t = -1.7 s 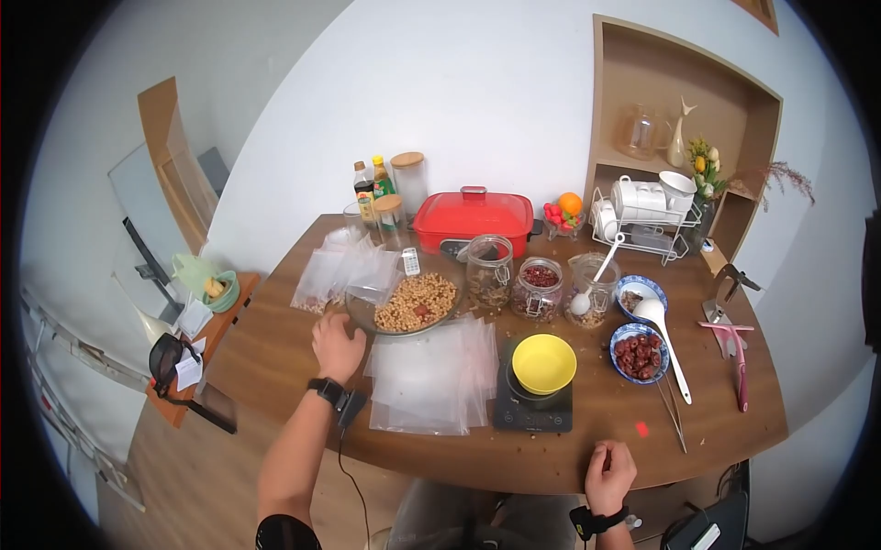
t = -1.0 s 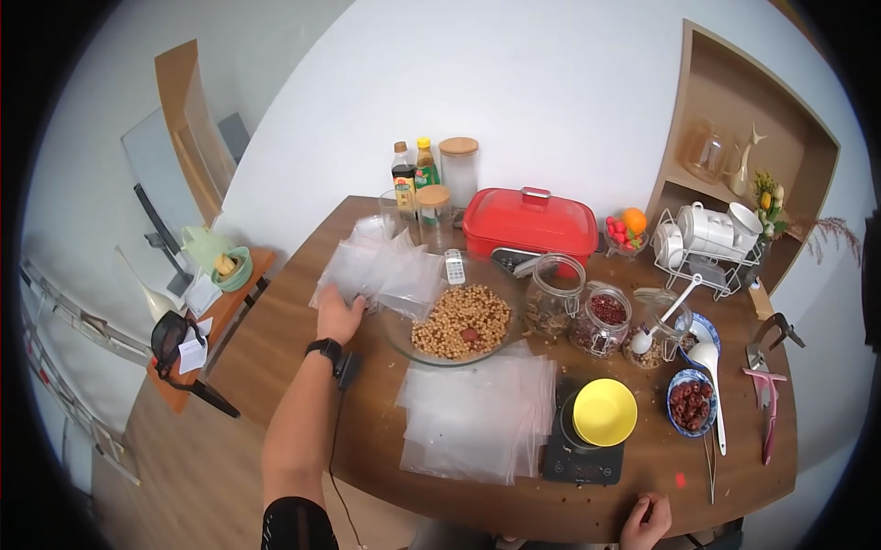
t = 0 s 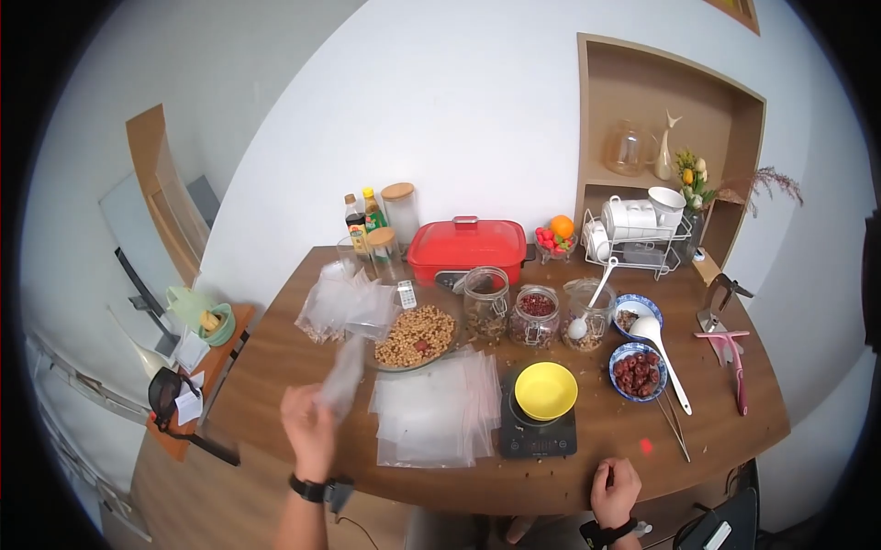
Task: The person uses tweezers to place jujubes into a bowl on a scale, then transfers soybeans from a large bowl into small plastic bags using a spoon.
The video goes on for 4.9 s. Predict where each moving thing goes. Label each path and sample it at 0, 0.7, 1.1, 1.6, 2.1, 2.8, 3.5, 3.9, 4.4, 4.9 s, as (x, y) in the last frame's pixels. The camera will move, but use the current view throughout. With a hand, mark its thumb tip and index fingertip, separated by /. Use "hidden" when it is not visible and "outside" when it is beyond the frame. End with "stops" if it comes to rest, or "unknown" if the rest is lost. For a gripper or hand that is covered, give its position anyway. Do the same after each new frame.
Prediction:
small clear plastic bag: (341, 375) (515, 466) (432, 450) (385, 466) (385, 469) (332, 367) (370, 316) (369, 322) (355, 321) (336, 358)
left hand: (326, 403)/(326, 399) (484, 476)/(488, 473) (448, 483)/(417, 448) (407, 490)/(417, 464) (385, 498)/(421, 479) (315, 387)/(328, 386) (361, 316)/(358, 327) (355, 314)/(352, 326) (337, 326)/(341, 337) (330, 389)/(331, 373)
right hand: (605, 468)/(605, 470) (543, 473)/(551, 461) (485, 457)/(484, 449) (421, 481)/(410, 474) (456, 485)/(454, 485) (574, 471)/(570, 472) (591, 471)/(590, 474) stops

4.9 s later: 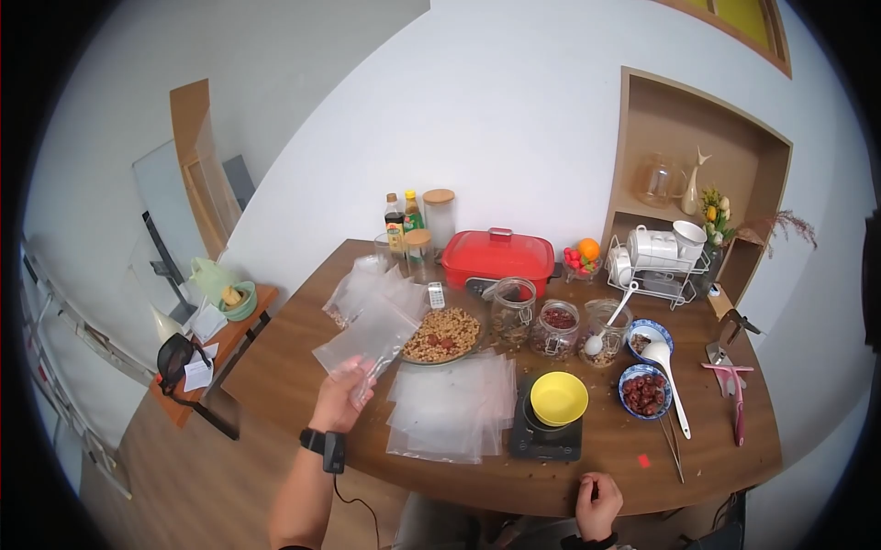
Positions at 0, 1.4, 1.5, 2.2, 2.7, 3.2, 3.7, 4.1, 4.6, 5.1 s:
small clear plastic bag: (366, 344) (453, 398) (455, 397) (455, 397) hidden hidden hidden hidden hidden hidden
metal tweezers: (672, 448) (672, 448) (672, 448) (672, 448) (672, 448) (665, 437) (666, 407) (467, 354) (461, 344) (461, 341)
left hand: (358, 371)/(359, 357) (475, 419)/(453, 392) (474, 423)/(454, 394) (477, 432)/(467, 399) (477, 432)/(470, 399) (480, 427)/(472, 397) (478, 392)/(470, 391) (470, 385)/(465, 390) stops
right hand: (590, 478)/(587, 481) (590, 483)/(589, 482) (591, 482)/(590, 482) (584, 487)/(587, 486) (655, 476)/(666, 460) (665, 461)/(678, 448) (659, 430)/(664, 420) (471, 367)/(477, 357) (466, 354)/(473, 349) (469, 350)/(474, 346)

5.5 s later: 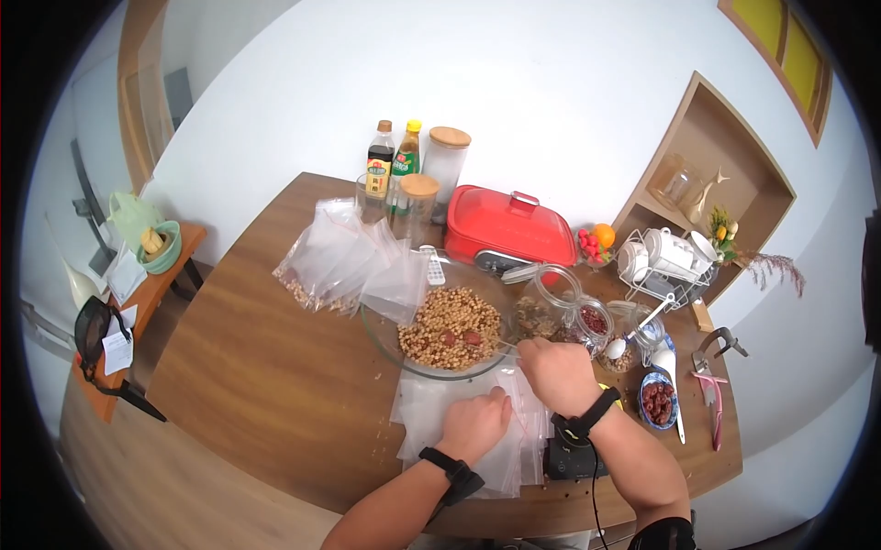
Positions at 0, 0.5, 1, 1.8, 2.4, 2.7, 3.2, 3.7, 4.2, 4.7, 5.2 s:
metal tweezers: (504, 348) (653, 389) (687, 401) (490, 352) (491, 349) (481, 354) (477, 345) (587, 372) (680, 418) (678, 422) (675, 413)
red jujube: (471, 337) (636, 368) hidden hidden hidden hidden hidden hidden hidden hidden hidden
red jujube: (449, 338) (449, 338) (449, 338) (449, 338) (449, 338) (445, 339) (446, 330) (554, 343) (674, 397) hidden hidden
right hand: (527, 361)/(533, 360) (662, 415)/(667, 404) (691, 424)/(695, 418) (507, 374)/(519, 367) (515, 370)/(526, 364) (500, 372)/(513, 366) (496, 365)/(508, 361) (603, 402)/(607, 395) (680, 440)/(683, 434) stops

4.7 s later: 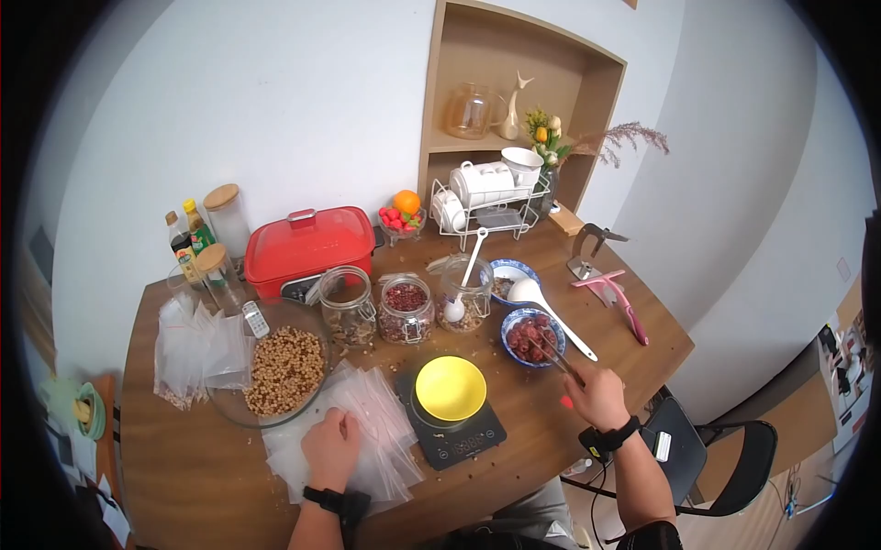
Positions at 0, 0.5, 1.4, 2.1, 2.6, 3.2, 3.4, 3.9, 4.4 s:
metal tweezers: (556, 357) (551, 349) (413, 366) (412, 375) (414, 376) (416, 371) (409, 374) (447, 356) (590, 362)
right hand: (567, 380)/(571, 375) (565, 375)/(570, 368) (438, 390)/(439, 374) (438, 399)/(440, 380) (440, 401)/(443, 383) (443, 398)/(444, 380) (440, 397)/(440, 381) (471, 386)/(476, 372) (600, 384)/(606, 377)

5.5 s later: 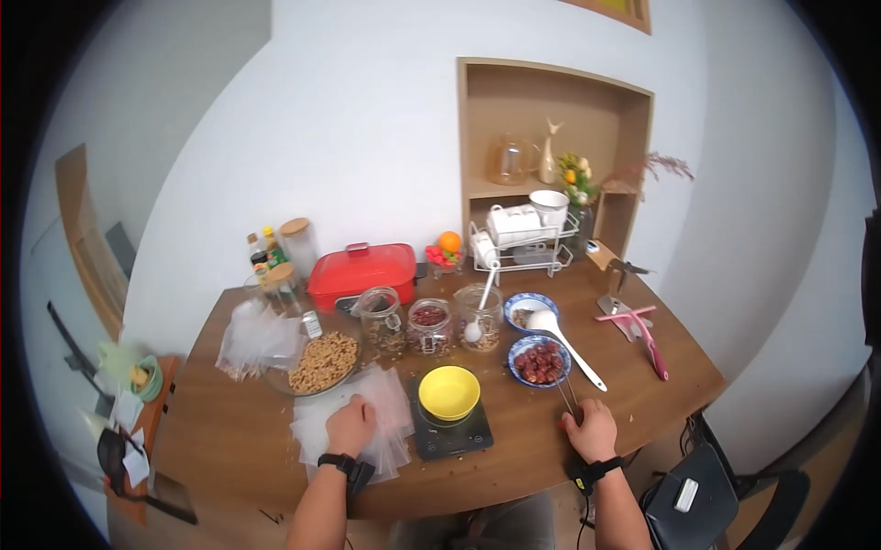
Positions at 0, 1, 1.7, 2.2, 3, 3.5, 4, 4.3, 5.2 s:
metal tweezers: (566, 393) (572, 403) (569, 401) (569, 401) (573, 409) stops
left hand: (369, 408)/(362, 409) (367, 425)/(364, 419) (368, 430)/(363, 424) (367, 431)/(363, 425) (358, 429)/(351, 414) (450, 488)/(454, 473) (483, 498)/(500, 485) (476, 484)/(495, 471) (362, 400)/(364, 400)
right hand: (567, 417)/(579, 411) (573, 423)/(583, 414) (573, 421)/(582, 414) (576, 418)/(583, 412) (551, 408)/(550, 404) (412, 446)/(407, 443) (393, 467)/(391, 465) (406, 431)/(403, 428) (400, 409)/(416, 431)

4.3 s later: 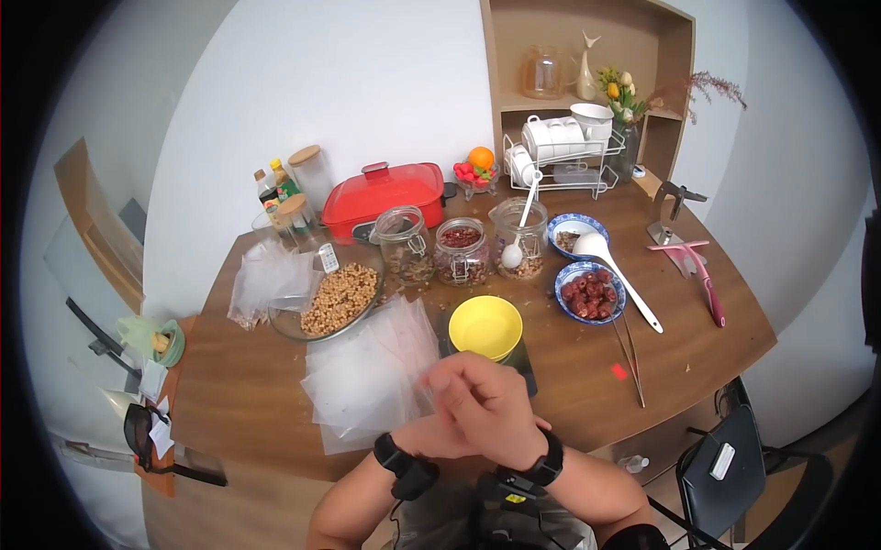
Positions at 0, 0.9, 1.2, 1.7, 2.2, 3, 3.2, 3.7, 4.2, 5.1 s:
left hand: (517, 450)/(541, 432) (378, 342)/(381, 342) (395, 348)/(393, 345) (402, 352)/(401, 350) (328, 353)/(315, 343) (357, 386)/(324, 365) (366, 389)/(334, 365) (366, 380)/(333, 359) (383, 357)/(372, 346) (391, 337)/(388, 343)
right hand: (429, 386)/(425, 381) (424, 352)/(444, 379) (417, 366)/(438, 384) (408, 378)/(431, 389) (420, 379)/(434, 368) (418, 380)/(427, 363) stops

